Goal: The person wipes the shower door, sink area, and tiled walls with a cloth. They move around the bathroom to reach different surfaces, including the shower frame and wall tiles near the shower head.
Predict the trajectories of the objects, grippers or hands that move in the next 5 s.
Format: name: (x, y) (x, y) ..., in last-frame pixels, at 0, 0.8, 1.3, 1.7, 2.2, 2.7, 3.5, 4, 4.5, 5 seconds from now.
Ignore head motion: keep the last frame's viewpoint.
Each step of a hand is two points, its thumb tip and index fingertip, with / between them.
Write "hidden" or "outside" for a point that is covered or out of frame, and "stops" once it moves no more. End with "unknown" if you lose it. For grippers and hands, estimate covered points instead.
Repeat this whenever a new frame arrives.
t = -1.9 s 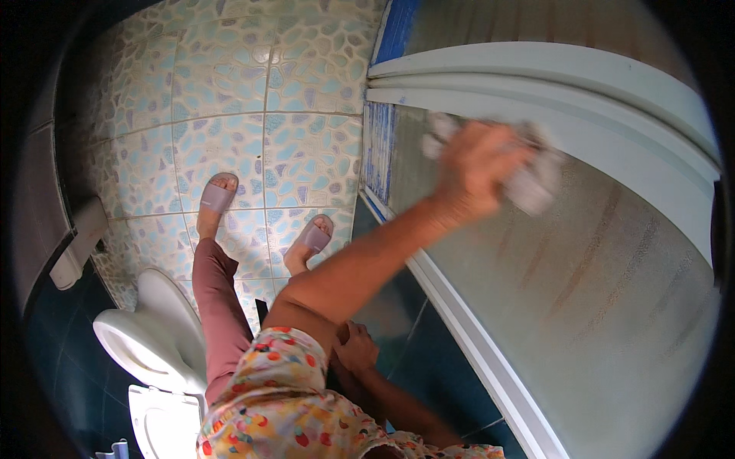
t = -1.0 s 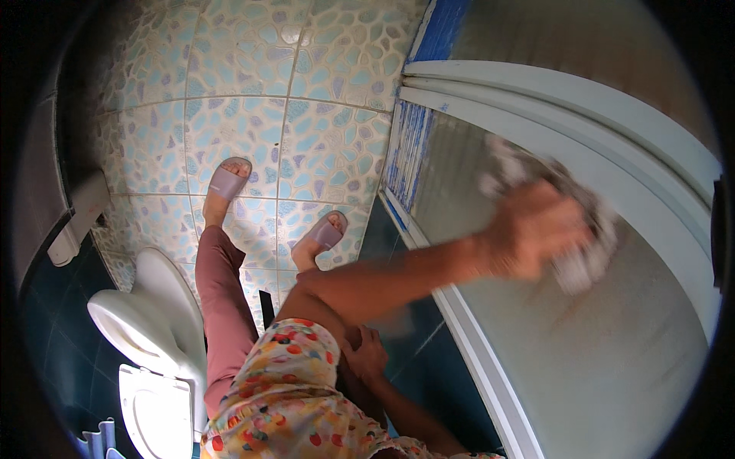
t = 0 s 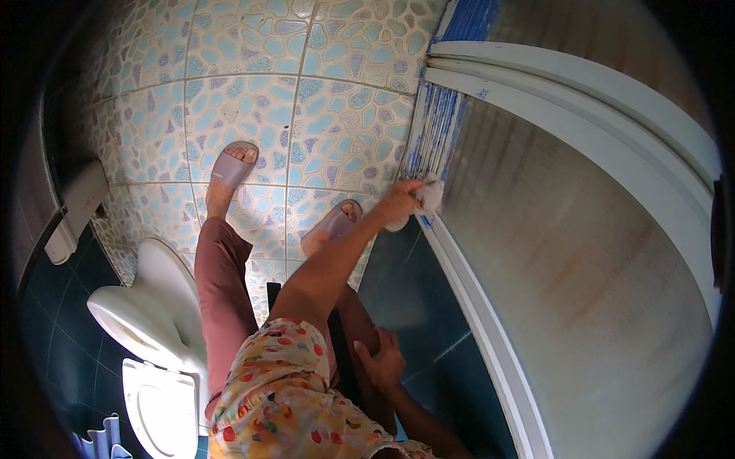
light grey cleaning cloth: (425, 197) (407, 182) (389, 158) (428, 198) (488, 320) (218, 389) hidden hidden hidden hidden
frosted glass door with green bar: (586, 287) (586, 287) (586, 287) (586, 287) (586, 287) (586, 287) (671, 364) (677, 386) hidden hidden
left hand: (415, 190)/(422, 183) (402, 196)/(400, 196) (399, 177)/(397, 175) (441, 242)/(443, 234) (455, 370)/(468, 364) (225, 436)/(244, 407) unknown
right hand: (359, 343)/(379, 329) (364, 342)/(386, 327) (363, 342)/(385, 327) (356, 342)/(377, 328) (343, 337)/(360, 320) (419, 353)/(434, 341) unknown

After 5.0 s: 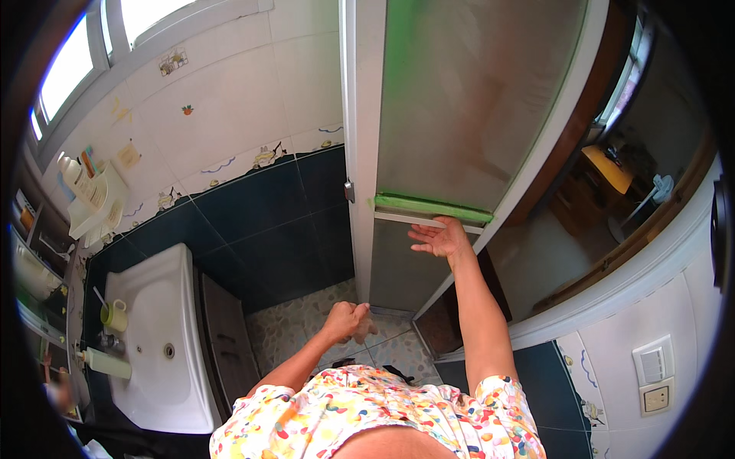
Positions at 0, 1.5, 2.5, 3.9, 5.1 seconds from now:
light grey cleaning cloth: (364, 327) (384, 274) (406, 282) (332, 25) outside
frosted glass door with green bar: (433, 209) (395, 167) stops
left hand: (366, 304)/(362, 318) (370, 279)/(364, 289) (396, 263)/(408, 256) (359, 49)/(358, 43) outside
right hand: (434, 216)/(419, 224) (402, 242)/(376, 257) (441, 302)/(443, 285) (430, 293)/(423, 286) (437, 327)/(432, 323)

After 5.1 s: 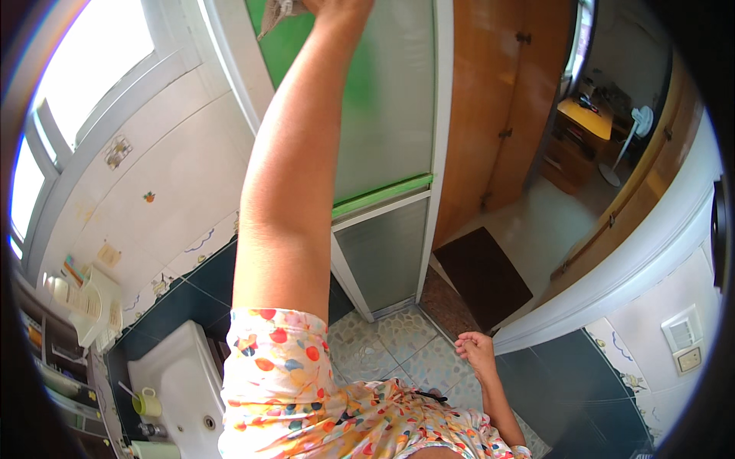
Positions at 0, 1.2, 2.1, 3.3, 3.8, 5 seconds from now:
light grey cleaning cloth: (281, 11) (442, 60) (341, 216) (322, 224) (395, 240) (350, 257)
left hand: outside (460, 69)/(470, 54) (350, 243)/(352, 232) (334, 237)/(337, 222) (399, 251)/(407, 236) (356, 265)/(356, 259)
right hand: (466, 342)/(460, 339) (480, 362)/(475, 358) (463, 362)/(458, 359) (460, 364)/(458, 360) (466, 382)/(463, 378) (459, 377)/(458, 373)

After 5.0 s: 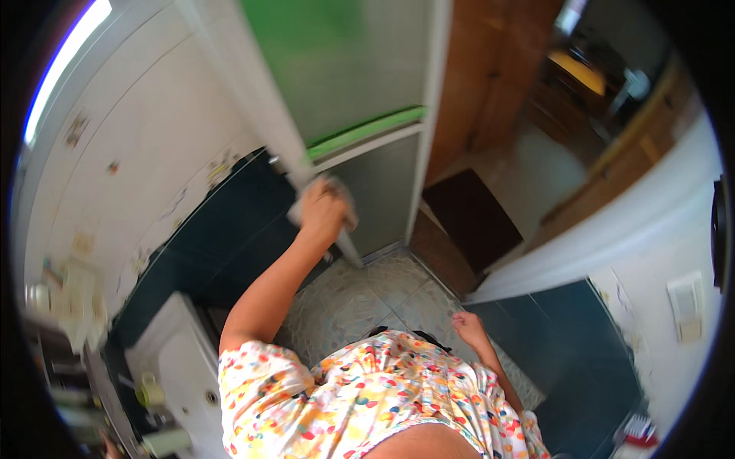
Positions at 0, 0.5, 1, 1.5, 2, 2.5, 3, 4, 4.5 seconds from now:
light grey cleaning cloth: (326, 203) (404, 281) (529, 283) (655, 367) (708, 268) hidden hidden (701, 314) (655, 331)
left hand: (333, 212)/(332, 204) (419, 265)/(415, 267) (523, 297)/(529, 295) (534, 320)/(546, 313) (557, 311)/(564, 307) (614, 260)/(626, 260) (668, 206)/(667, 164) (661, 201)/(657, 166) (663, 207)/(659, 171)
right hand: (453, 322)/(452, 318) (464, 324)/(463, 320) (531, 328)/(552, 314) (662, 373)/(668, 364) (693, 251)/(698, 259) unknown

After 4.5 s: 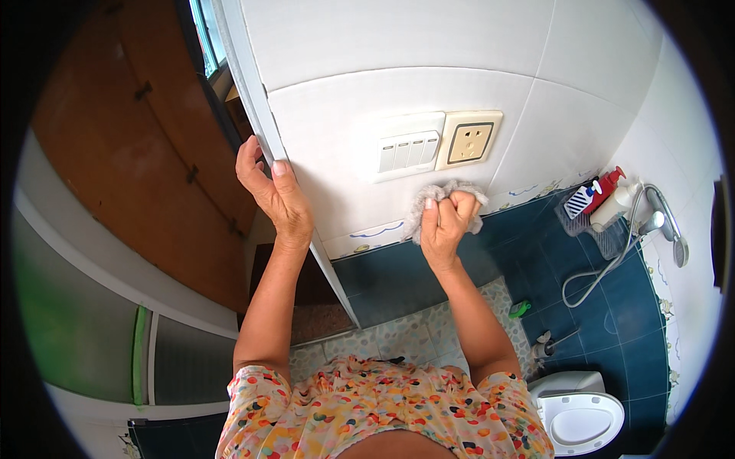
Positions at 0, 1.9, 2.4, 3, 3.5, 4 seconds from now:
light grey cleaning cloth: (446, 204) (419, 133) (454, 132) (510, 145) (426, 154) (451, 157)
left hand: (278, 163)/(254, 139) (293, 157)/(266, 136) stops
right hand: (421, 199)/(434, 210) (394, 135)/(434, 132) (433, 128)/(467, 121) (501, 122)/(531, 134) (399, 136)/(422, 119) (435, 132)/(463, 121)

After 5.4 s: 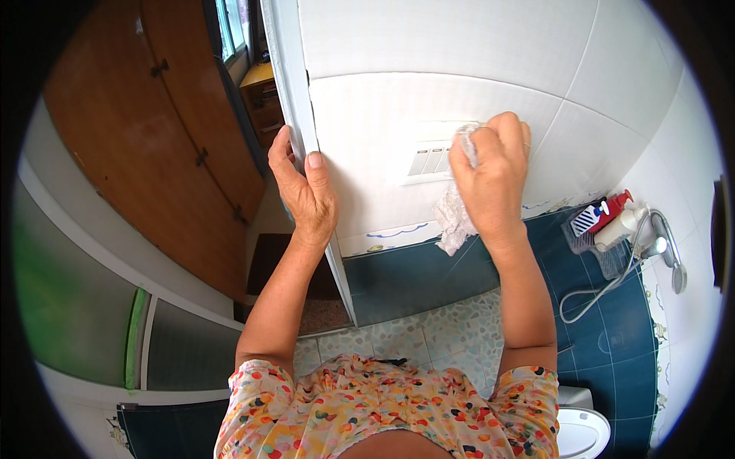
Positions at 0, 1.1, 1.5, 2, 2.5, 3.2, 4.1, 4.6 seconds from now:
light grey cleaning cloth: (462, 189) (507, 207) (522, 249) (485, 121) (476, 178) (459, 211) (390, 304) (492, 340)
left hand: (316, 155)/(286, 130) (318, 158)/(285, 130) (315, 157)/(286, 130) (300, 159)/(270, 135) (295, 155)/(268, 135) (299, 153)/(273, 133) (299, 153)/(278, 131) (469, 301)/(480, 288)
right hand: (465, 145)/(476, 146) (542, 167)/(543, 173) (557, 221)/(547, 215) (479, 121)/(507, 108) (467, 177)/(496, 172) (455, 206)/(476, 204) (397, 292)/(392, 289) (517, 335)/(511, 325)

